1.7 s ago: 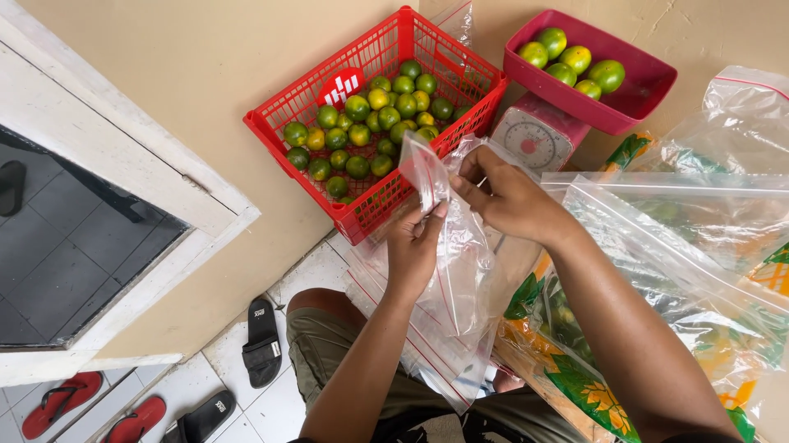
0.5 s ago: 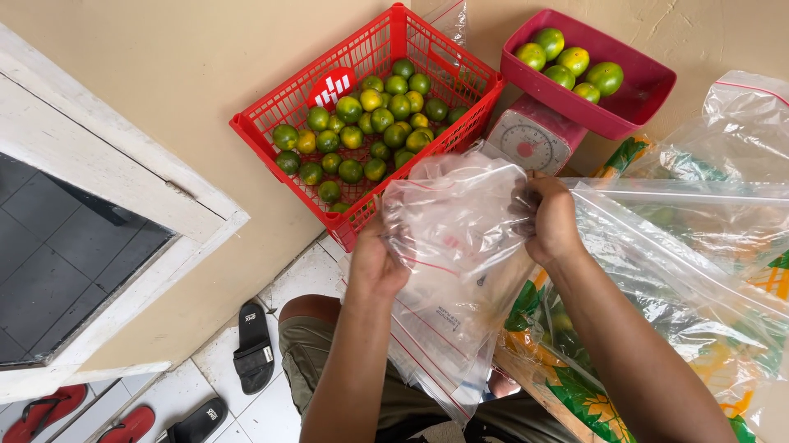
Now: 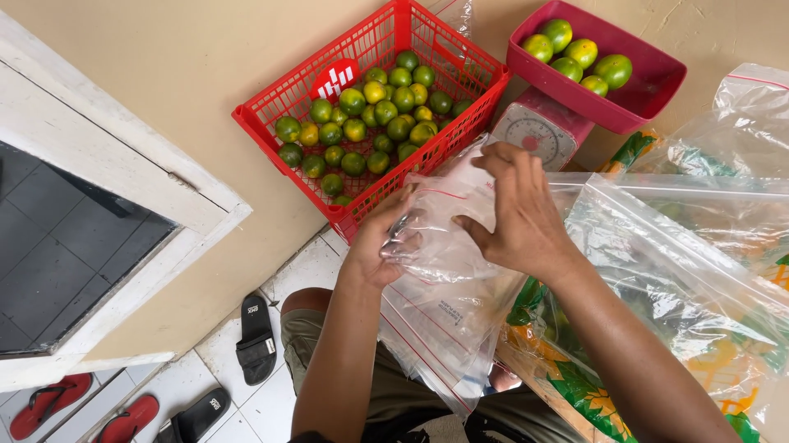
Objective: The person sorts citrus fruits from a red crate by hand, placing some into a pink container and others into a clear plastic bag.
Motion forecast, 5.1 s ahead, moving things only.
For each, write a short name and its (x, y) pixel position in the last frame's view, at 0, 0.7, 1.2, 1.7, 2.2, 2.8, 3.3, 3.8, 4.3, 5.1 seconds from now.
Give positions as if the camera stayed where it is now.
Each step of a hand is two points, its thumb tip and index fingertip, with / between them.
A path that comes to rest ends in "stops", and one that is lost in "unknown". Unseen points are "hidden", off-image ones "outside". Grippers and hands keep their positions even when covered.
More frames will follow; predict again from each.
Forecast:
clear plastic zip bag: (441, 228) (457, 189) (451, 191) (446, 205) (436, 245) (447, 201) (446, 206) (463, 205) (449, 213) (439, 204)
left hand: (409, 195)/(414, 197) (390, 200)/(399, 187) (394, 201)/(385, 195) (371, 207)/(378, 201) (341, 257)/(358, 234) (393, 220)/(371, 208) (396, 239)/(385, 231) (411, 242)/(415, 189) (405, 239)/(407, 193) (394, 235)/(408, 187)
right hand: (459, 218)/(476, 161) (519, 155)/(506, 164) (511, 158)/(508, 159) (505, 175)/(500, 180) (525, 213)/(507, 214) (515, 176)/(527, 173) (525, 185)/(515, 173) (513, 188)/(532, 139) (464, 250)/(448, 191) (449, 228)/(441, 194)

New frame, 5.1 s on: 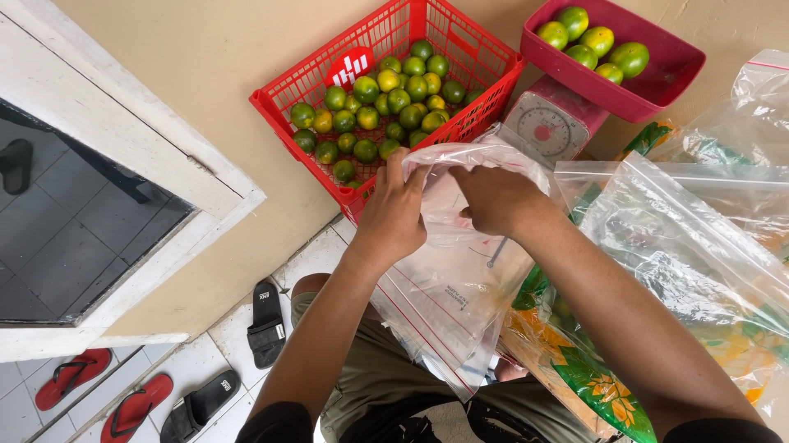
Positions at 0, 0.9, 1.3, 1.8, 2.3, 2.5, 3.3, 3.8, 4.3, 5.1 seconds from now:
clear plastic zip bag: (454, 191) (454, 195) (447, 189) (450, 207) (452, 203) (452, 202) (476, 205) stops
green citrus fruit: (581, 58) (581, 58) (581, 58) (581, 58) (581, 58) (581, 58) (581, 58) (580, 45) (588, 16) (476, 113)
left hand: (410, 218)/(424, 170) (406, 223)/(417, 177) (403, 220)/(409, 169) (430, 234)/(422, 183) (416, 216)/(429, 170) (420, 213)/(434, 166) (545, 106)/(566, 76) (550, 88)/(557, 69) (571, 16)/(565, 22) (419, 113)/(426, 100)
right hand: (463, 213)/(457, 179) (485, 232)/(470, 168) (479, 216)/(459, 161) (488, 258)/(459, 186) (474, 242)/(462, 183) (468, 237)/(460, 180) (584, 72)/(591, 55) (577, 55)/(595, 55) (564, 35)/(589, 14) (469, 123)/(470, 94)

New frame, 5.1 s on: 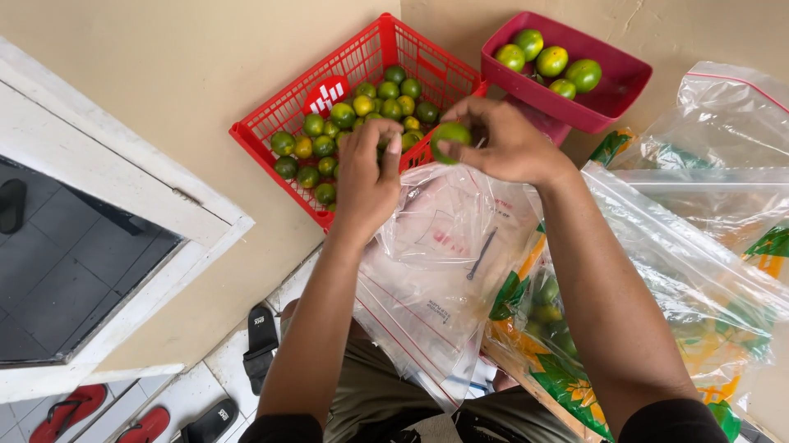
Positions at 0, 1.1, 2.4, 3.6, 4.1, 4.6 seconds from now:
clear plastic zip bag: (438, 215) (425, 224) (445, 225) (445, 225) (434, 234) (420, 241)
green citrus fruit: (450, 140) (413, 212) hidden (393, 234) stops
large green citrus fruit: (583, 75) (583, 75) (577, 85) (423, 122) (415, 216) (404, 223)
left hand: (395, 143)/(401, 131) (403, 259)/(387, 203) (562, 99)/(572, 81) (415, 120)/(421, 101) (400, 246)/(391, 209) (391, 272)/(380, 204)
right hand: (444, 149)/(444, 122) (415, 243)/(406, 208) (582, 103)/(589, 78) (420, 126)/(418, 100) (414, 222)/(414, 198) (411, 225)/(391, 212)

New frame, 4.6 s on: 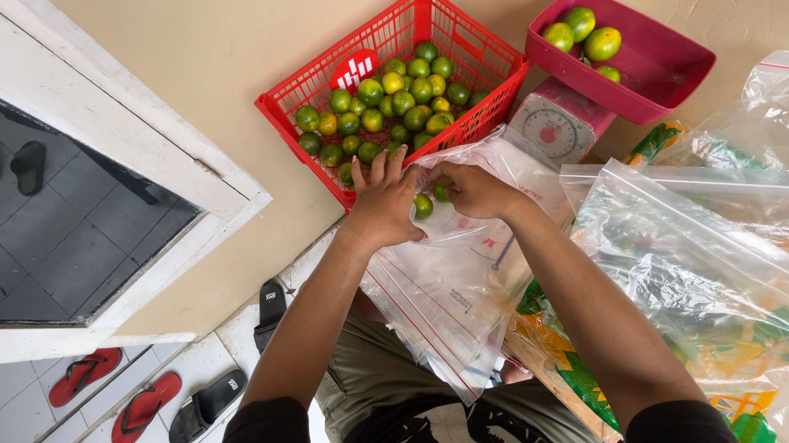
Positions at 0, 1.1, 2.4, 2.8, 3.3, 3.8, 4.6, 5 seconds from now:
clear plastic zip bag: (456, 209) (474, 204) (474, 204) (458, 204) (463, 208) (475, 198) stops
large green citrus fruit: (443, 190) (445, 208) stops
small green-yellow citrus fruit: (607, 75) (597, 57) (492, 103) (447, 186) stops
green-yellow citrus fruit: (557, 37) (557, 37) (557, 37) (557, 37) (557, 37) (557, 37) (557, 40) (558, 15)
left hand: (424, 240)/(416, 171) (534, 127)/(530, 78) (487, 103)/(491, 82) (436, 212)/(434, 186) (433, 242)/(425, 181) (466, 139)/(496, 97) (533, 76)/(547, 34) (533, 25)/outside
right hand: (447, 194)/(426, 181) (583, 62)/(578, 42) (490, 110)/(489, 85) (449, 197)/(449, 177) (449, 195)/(447, 179) (496, 105)/(498, 94) (548, 42)/(565, 42) outside/(569, 4)

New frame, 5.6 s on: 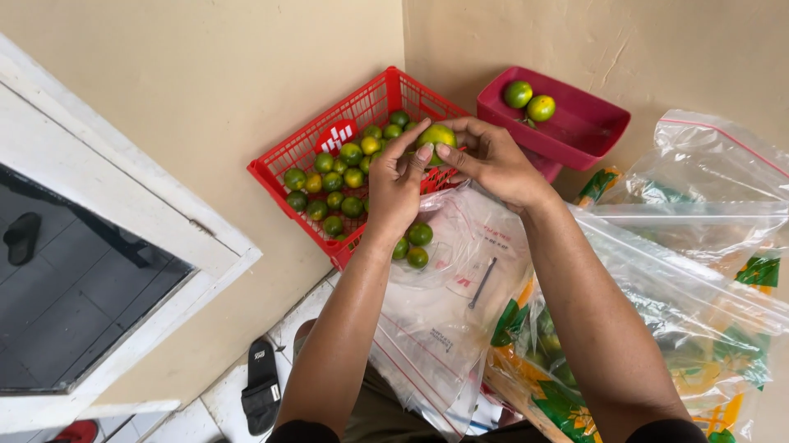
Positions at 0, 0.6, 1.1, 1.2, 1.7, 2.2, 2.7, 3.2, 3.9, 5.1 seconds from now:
clear plastic zip bag: (438, 244) (429, 257) (431, 260) (432, 261) (433, 262) (437, 264) (432, 259) stops
green-yellow citrus fruit: (436, 143) (419, 234) (434, 248) (433, 252) (429, 263) stops
yellowish citrus fruit: (541, 108) (541, 108) (541, 108) (541, 108) (541, 108) (541, 108) (525, 107) (535, 109) (420, 163) (413, 200)
left hand: (427, 143)/(429, 117) (397, 225)/(408, 213) (424, 292)/(411, 238) (424, 293)/(410, 236) (430, 289)/(416, 230) (430, 220)/(439, 193) (486, 141)/(492, 115) (495, 136)/(498, 115) (409, 160)/(415, 135) (411, 198)/(410, 174)
right hand: (435, 147)/(433, 124) (414, 243)/(427, 220) (443, 259)/(436, 249) (450, 262)/(438, 253) (444, 299)/(430, 270) (447, 220)/(436, 213) (514, 124)/(518, 101) (527, 122)/(542, 103) (444, 149)/(434, 144) (412, 196)/(415, 181)

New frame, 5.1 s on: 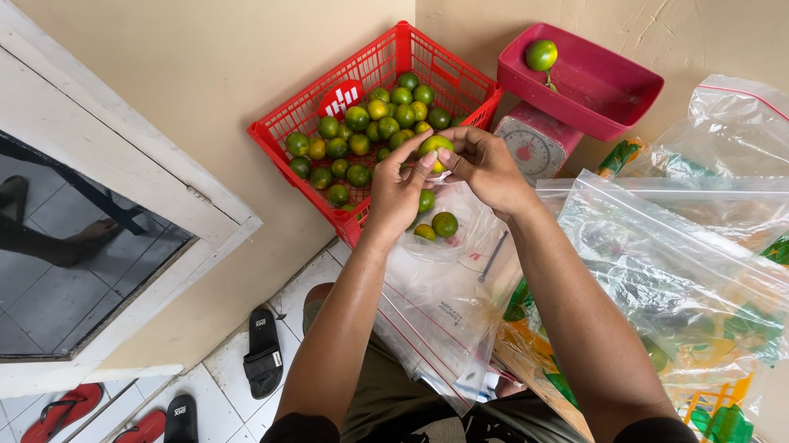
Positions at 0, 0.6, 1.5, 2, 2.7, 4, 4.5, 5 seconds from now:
yellowish citrus fruit: (435, 154) (440, 196) (448, 206) stops
green citrus fruit: (541, 55) (541, 55) (541, 55) (541, 55) (544, 56) (531, 46) (516, 58) (486, 75)
left hand: (433, 151)/(433, 126) (431, 238)/(410, 185) (444, 220)/(418, 178) (462, 163)/(444, 127) (512, 90)/(510, 59) (524, 46)/(522, 39) (505, 55)/(510, 30) (477, 70)/(482, 44)
right hand: (434, 150)/(435, 136) (455, 194)/(451, 184) (441, 192)/(438, 179) (489, 122)/(489, 113) (537, 77)/(534, 61) (534, 61)/(536, 31) (517, 53)/(518, 29) (486, 77)/(488, 50)

